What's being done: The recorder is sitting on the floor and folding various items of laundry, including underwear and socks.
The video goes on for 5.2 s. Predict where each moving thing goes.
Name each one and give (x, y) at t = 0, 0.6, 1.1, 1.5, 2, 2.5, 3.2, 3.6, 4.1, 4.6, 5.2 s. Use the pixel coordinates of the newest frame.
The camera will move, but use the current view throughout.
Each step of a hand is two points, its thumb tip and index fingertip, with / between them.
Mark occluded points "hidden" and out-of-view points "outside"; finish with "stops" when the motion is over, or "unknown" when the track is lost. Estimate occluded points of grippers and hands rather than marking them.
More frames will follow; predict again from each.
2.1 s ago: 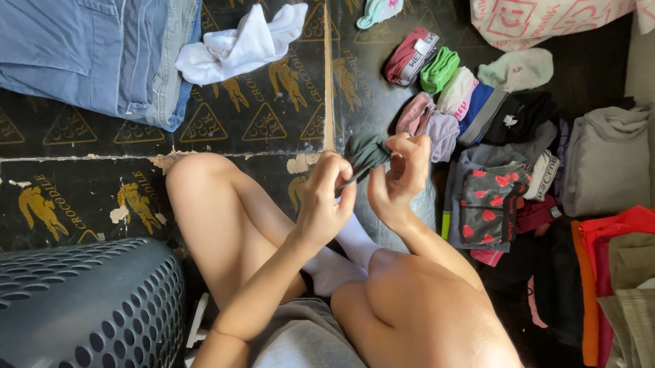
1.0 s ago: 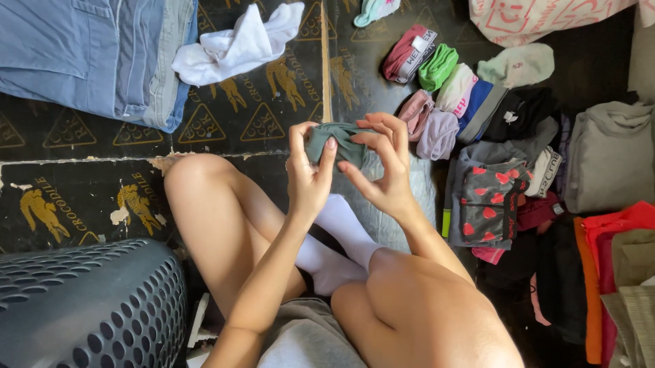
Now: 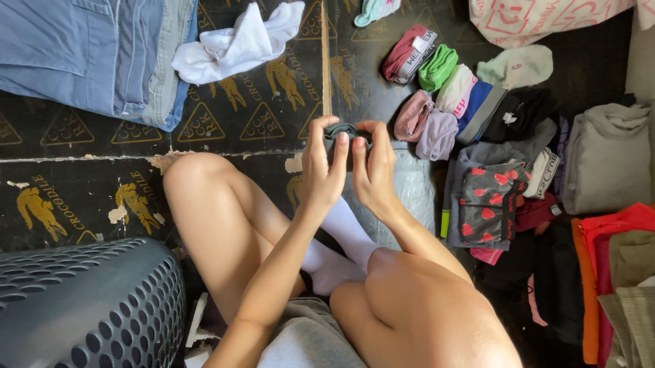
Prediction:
dark green underwear: (346, 137) (360, 160) (360, 164) (361, 111) (373, 117) stops
light blue underwear: hidden hidden outside outside outside outside (329, 92) (270, 149) (308, 172) (315, 140) (344, 133)
left hand: (344, 133)/(335, 123) (348, 130)/(350, 150) (354, 132)/(355, 147) (340, 98)/(338, 83) (292, 89)/(293, 83) (290, 88)/(292, 85) (294, 104)/(292, 85) (305, 105)/(305, 102) (310, 122)/(296, 110) (260, 102)/(257, 87) (271, 120)/(261, 98)
right hand: (358, 134)/(362, 126) (388, 130)/(372, 144) (379, 140)/(366, 150) (359, 118)/(375, 99) (382, 5)/outside outside (418, 16)/(400, 3) (316, 128)/(321, 99) (321, 124)/(328, 121) (380, 100)/(385, 95) (420, 76)/(437, 66)

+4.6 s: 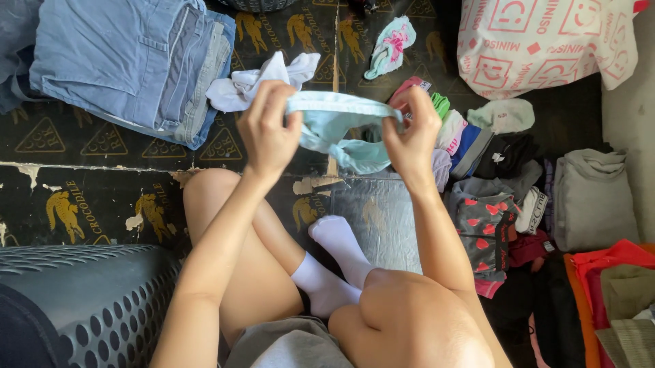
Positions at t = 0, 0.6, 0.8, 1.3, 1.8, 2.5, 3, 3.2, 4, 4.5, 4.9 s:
light blue underwear: (341, 127) (366, 122) (344, 126) (294, 109) (358, 111) (347, 87) (332, 116) (347, 98) (320, 153) (310, 156) (309, 155)
left hand: (291, 109)/(291, 94) (299, 123)/(294, 103) (268, 101)/(259, 80) (229, 61)/(217, 41) (298, 130)/(305, 126) (247, 64)/(248, 57) (236, 73)/(226, 66) (265, 71)/(254, 65) (262, 145)/(271, 134) (341, 145)/(343, 125) (327, 143)/(328, 130)
right hand: (392, 112)/(397, 106) (426, 95)/(440, 86) (444, 97)/(459, 86) (371, 162)/(350, 151) (440, 88)/(436, 84) (447, 94)/(450, 89) (448, 108)/(452, 106) (439, 109)/(444, 104) (340, 224)/(333, 211) (344, 161)/(353, 163) (328, 191)/(325, 183)

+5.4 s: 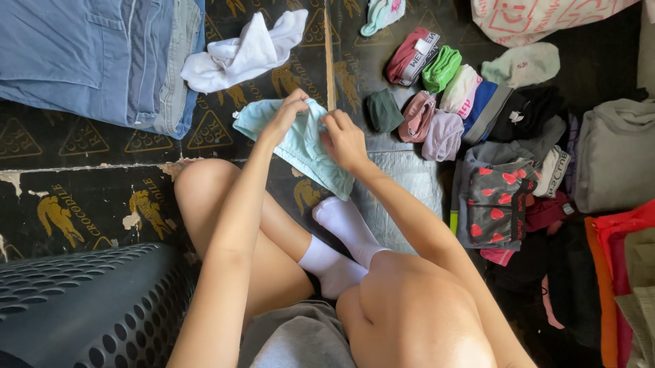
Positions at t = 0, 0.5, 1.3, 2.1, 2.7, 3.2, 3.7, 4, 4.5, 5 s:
light blue underwear: (302, 141) (306, 139) (318, 110) (320, 109) (320, 104) (325, 103) (325, 98) (327, 108) (334, 112) (327, 116)
left hand: (306, 105)/(306, 105) (309, 102)/(310, 104) (331, 151)/(333, 124) (308, 153)/(314, 146) (302, 115)/(291, 102) (297, 103)/(289, 96) (312, 132)/(317, 113) (304, 119)/(303, 100) (304, 122)/(295, 102) (300, 122)/(302, 101)
right hand: (326, 132)/(324, 120) (329, 129)/(328, 119) (365, 117)/(356, 105) (365, 133)/(356, 123) (357, 125)/(362, 120) (362, 119)/(371, 121) (307, 75)/(295, 32) (302, 78)/(302, 65) (315, 140)/(313, 128) (370, 130)/(369, 122)

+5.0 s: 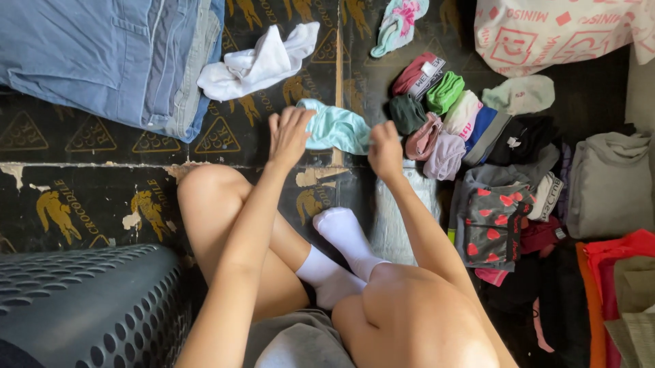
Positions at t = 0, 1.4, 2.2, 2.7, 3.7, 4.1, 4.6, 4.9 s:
light blue underwear: (336, 128) (324, 117) (323, 119) (324, 118) (327, 119) (319, 127) (323, 131) (329, 137)
left hand: (309, 132)/(313, 111) (301, 126)/(308, 110) (303, 128)/(313, 111) (303, 128)/(312, 113) (318, 129)/(309, 131) (318, 125)/(308, 133) (327, 140)/(316, 133) (327, 146)/(321, 131)
right hand: (375, 144)/(376, 136) (337, 152)/(331, 146) (328, 135)/(328, 124) (328, 157)/(325, 139) (326, 149)/(327, 131) (327, 122)/(330, 116) (331, 129)/(334, 118) (333, 145)/(337, 128)

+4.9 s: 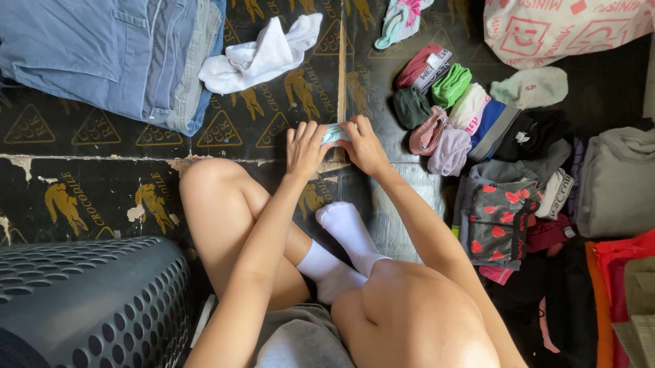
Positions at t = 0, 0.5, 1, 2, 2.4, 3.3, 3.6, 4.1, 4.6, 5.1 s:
light blue underwear: (334, 134) (334, 136) (327, 137) (331, 149) (331, 158) (346, 133) (349, 139) (349, 138) (336, 138) (347, 147)
left hand: (332, 143)/(326, 128) (326, 146)/(329, 139) (323, 131)/(323, 123) (315, 130)/(321, 130) (324, 139)/(327, 136) (338, 148)/(332, 143) (339, 155)/(335, 143) (340, 163)/(336, 159) (338, 149)/(323, 125) (350, 147)/(346, 139)
right hand: (338, 142)/(341, 125) (346, 148)/(344, 144) (341, 150)/(337, 143) (335, 151)/(342, 142) (335, 160)/(331, 135) (348, 137)/(355, 134) (351, 135)/(361, 133) (351, 139)/(365, 137) (353, 150)/(357, 130) (365, 136)/(365, 138)

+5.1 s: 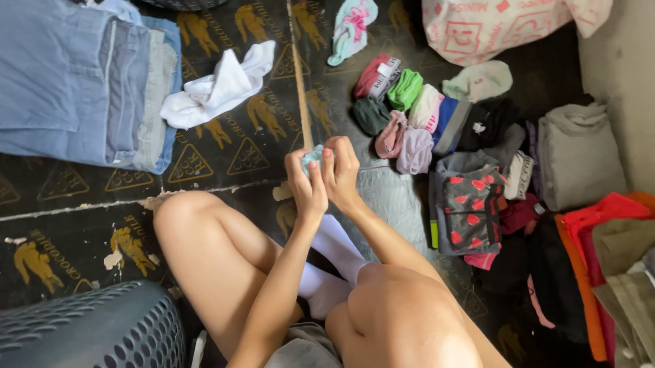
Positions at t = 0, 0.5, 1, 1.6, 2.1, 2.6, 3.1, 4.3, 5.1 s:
light blue underwear: (313, 158) (340, 158) (366, 128) (417, 121) (381, 117) stops
mint sock with pink pattern: (479, 81) (479, 81) (479, 81) (501, 59) (443, 79) (319, 132) (302, 145) stops
left hand: (315, 158)/(310, 151) (328, 135)/(335, 155) (356, 115)/(349, 121) (413, 106)/(397, 100) (398, 76)/(390, 67) (274, 117)/(270, 120) (282, 151)/(270, 125) stops
right hand: (328, 145)/(328, 147) (366, 134)/(353, 153) (430, 82)/(434, 80) (476, 62)/(486, 66) (483, 67)/(499, 37) (376, 131)/(380, 123) (308, 148)/(321, 145) (317, 149)/(327, 149) (343, 157)/(341, 143)

